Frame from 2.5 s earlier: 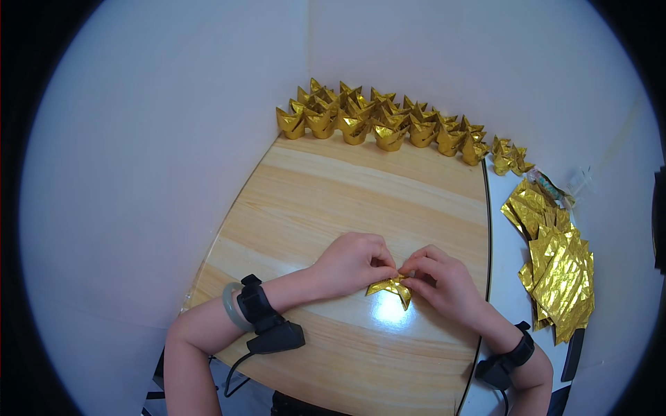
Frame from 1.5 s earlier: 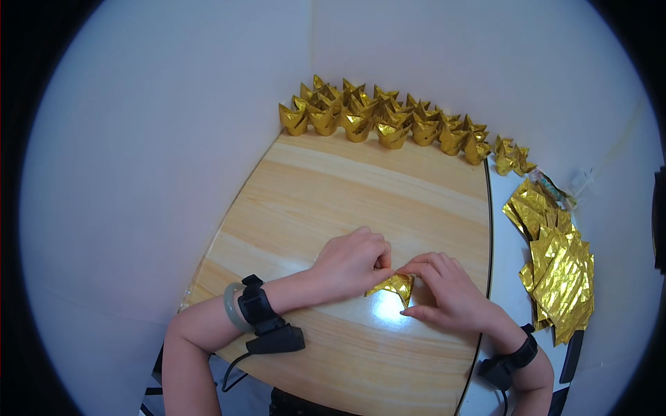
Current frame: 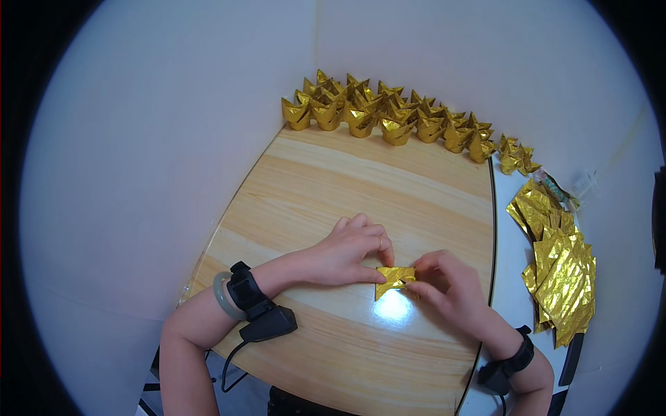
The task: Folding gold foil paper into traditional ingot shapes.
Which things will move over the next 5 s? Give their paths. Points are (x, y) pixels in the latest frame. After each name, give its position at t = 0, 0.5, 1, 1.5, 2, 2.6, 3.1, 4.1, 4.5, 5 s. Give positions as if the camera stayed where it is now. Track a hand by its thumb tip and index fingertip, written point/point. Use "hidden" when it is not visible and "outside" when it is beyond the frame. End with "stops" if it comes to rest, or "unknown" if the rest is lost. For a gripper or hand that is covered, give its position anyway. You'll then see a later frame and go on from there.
gold foil paper ingot: (394, 279) (404, 275) (411, 278) (412, 267) (414, 268) (421, 264) (421, 278) (420, 293) stops
left hand: (379, 284)/(385, 268) (397, 287)/(399, 275) (405, 289)/(410, 279) (404, 274)/(407, 271) (403, 266)/(407, 255) (403, 258)/(406, 252) (405, 257)/(417, 260) (408, 288)/(417, 268) (398, 310)/(414, 288) (401, 307)/(415, 287)
right hand: (410, 289)/(420, 269) (410, 286)/(420, 277) (415, 279)/(420, 283) (420, 272)/(417, 282) (415, 281)/(422, 284) (437, 254)/(412, 255) (429, 268)/(417, 273) (428, 266)/(413, 267) (433, 270)/(435, 260) (427, 274)/(422, 266)

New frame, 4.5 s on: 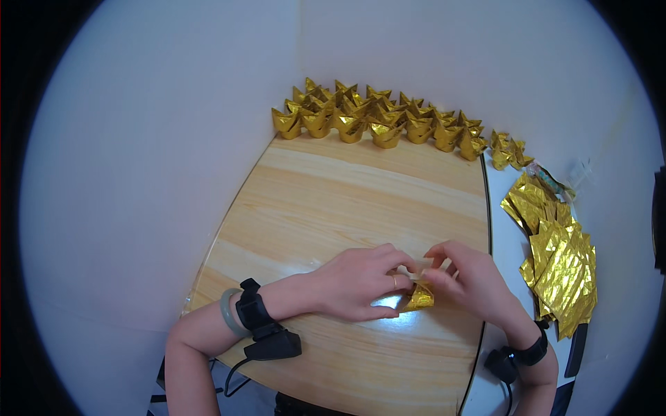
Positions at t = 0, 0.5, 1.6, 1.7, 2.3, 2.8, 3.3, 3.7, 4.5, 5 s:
gold foil paper ingot: (418, 297) (417, 297) (413, 296) (413, 296) (410, 300) (413, 301) (414, 301) (415, 297) (429, 163) (421, 148)
left hand: (396, 311)/(410, 288) (398, 308)/(412, 288) (397, 303)/(404, 285) (398, 304)/(404, 286) (399, 309)/(405, 297) (397, 310)/(397, 303) (393, 310)/(401, 302) (397, 307)/(398, 297) (392, 272)/(397, 238) unknown
right hand: (429, 270)/(430, 260) (423, 274)/(417, 267) (430, 307)/(430, 289) (429, 307)/(430, 290) (432, 312)/(427, 299) (433, 313)/(427, 299) (432, 307)/(434, 297) (432, 305)/(436, 296) (449, 170)/(447, 167) (441, 147)/(436, 146)

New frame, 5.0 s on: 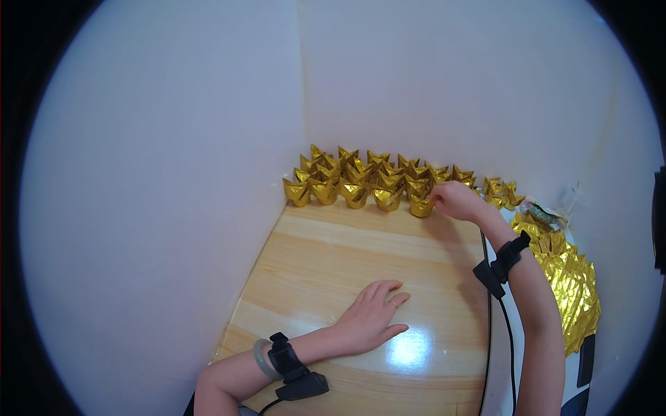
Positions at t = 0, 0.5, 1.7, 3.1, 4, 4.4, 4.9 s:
gold foil paper sheet: (572, 293) (572, 293) (553, 291) (425, 302) (419, 323) stops
right hand: (438, 202)/(434, 201) (442, 201)/(435, 199) (559, 298)/(572, 270) (437, 340)/(436, 296) (438, 337)/(437, 305) (445, 333)/(445, 295) (448, 331)/(444, 300)

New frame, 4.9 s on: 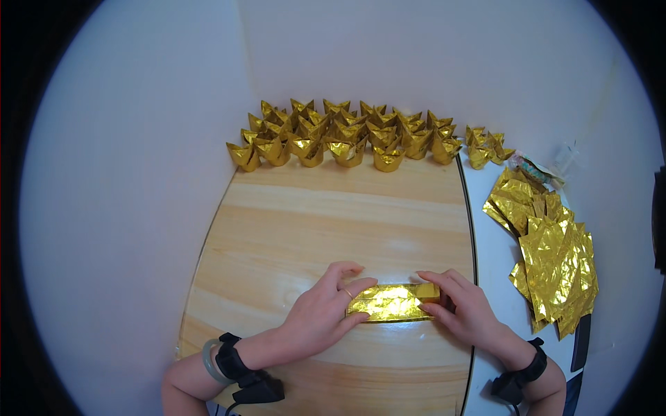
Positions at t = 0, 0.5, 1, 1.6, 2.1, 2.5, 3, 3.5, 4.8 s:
gold foil paper sheet: (392, 303) (397, 300) (395, 297) (391, 290) (399, 321) (407, 331) (411, 340) (410, 340) (410, 347)
left hand: (366, 319)/(373, 284) (367, 319)/(392, 302) (374, 338)/(395, 318) (361, 301)/(367, 289) (361, 309)/(360, 296) (370, 322)/(367, 302) (370, 324)/(373, 307) (369, 323)/(376, 314) (370, 330)/(371, 323)
right hand: (427, 310)/(421, 274) (428, 309)/(420, 276) (409, 348)/(412, 284) (415, 332)/(417, 288) (414, 326)/(423, 316) (405, 322)/(407, 292) (406, 325)/(403, 304) (407, 323)/(391, 312) (415, 338)/(392, 338)

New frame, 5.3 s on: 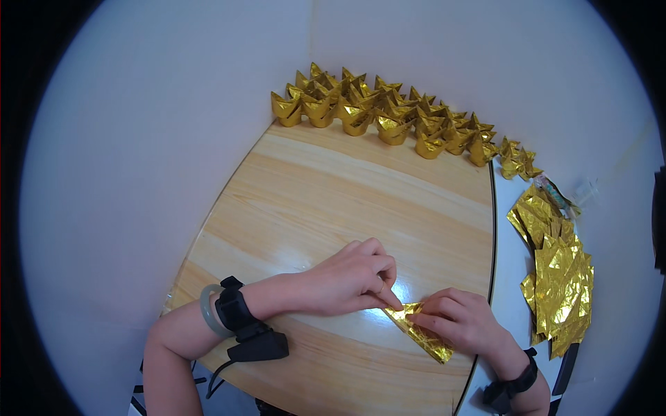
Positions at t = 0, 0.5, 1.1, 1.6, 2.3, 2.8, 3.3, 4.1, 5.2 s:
gold foil paper sheet: (419, 333) (418, 331) (422, 330) (424, 329) (424, 325) (416, 322) (419, 320) (416, 295) (417, 294)
left hand: (382, 311)/(398, 312) (379, 311)/(395, 313) (375, 313)/(393, 321) (372, 312)/(395, 322) (361, 285)/(374, 294) (378, 314)/(385, 312) (393, 322)/(401, 318) (386, 310)/(407, 309) (387, 317)/(422, 311)
right hand: (429, 325)/(413, 316) (430, 323)/(416, 312) (435, 321)/(429, 314) (440, 315)/(424, 307) (446, 311)/(432, 304) (416, 343)/(412, 304) (406, 359)/(412, 300) (435, 323)/(426, 313) (428, 295)/(442, 289)

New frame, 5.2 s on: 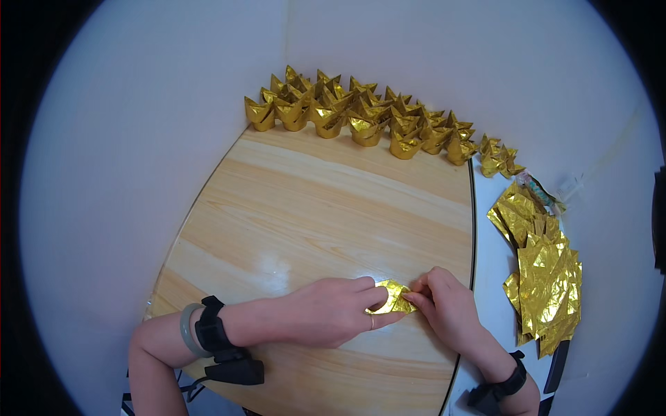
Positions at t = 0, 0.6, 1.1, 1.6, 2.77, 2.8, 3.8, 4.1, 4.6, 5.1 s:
left hand: (363, 321)/(398, 314) (358, 322)/(400, 315) (360, 323)/(399, 314) (354, 322)/(391, 317) (363, 305)/(368, 292) (364, 305)/(370, 292) (358, 312)/(372, 296) (354, 315)/(374, 301) (373, 319)/(379, 313) (369, 313)/(380, 306)
right hand: (406, 298)/(421, 292) (406, 294)/(421, 285) (409, 298)/(427, 283) (412, 299)/(429, 283) (422, 308)/(413, 297) (419, 310)/(411, 295) (410, 328)/(415, 278) (401, 324)/(404, 293) (410, 322)/(412, 307) (410, 314)/(413, 302)

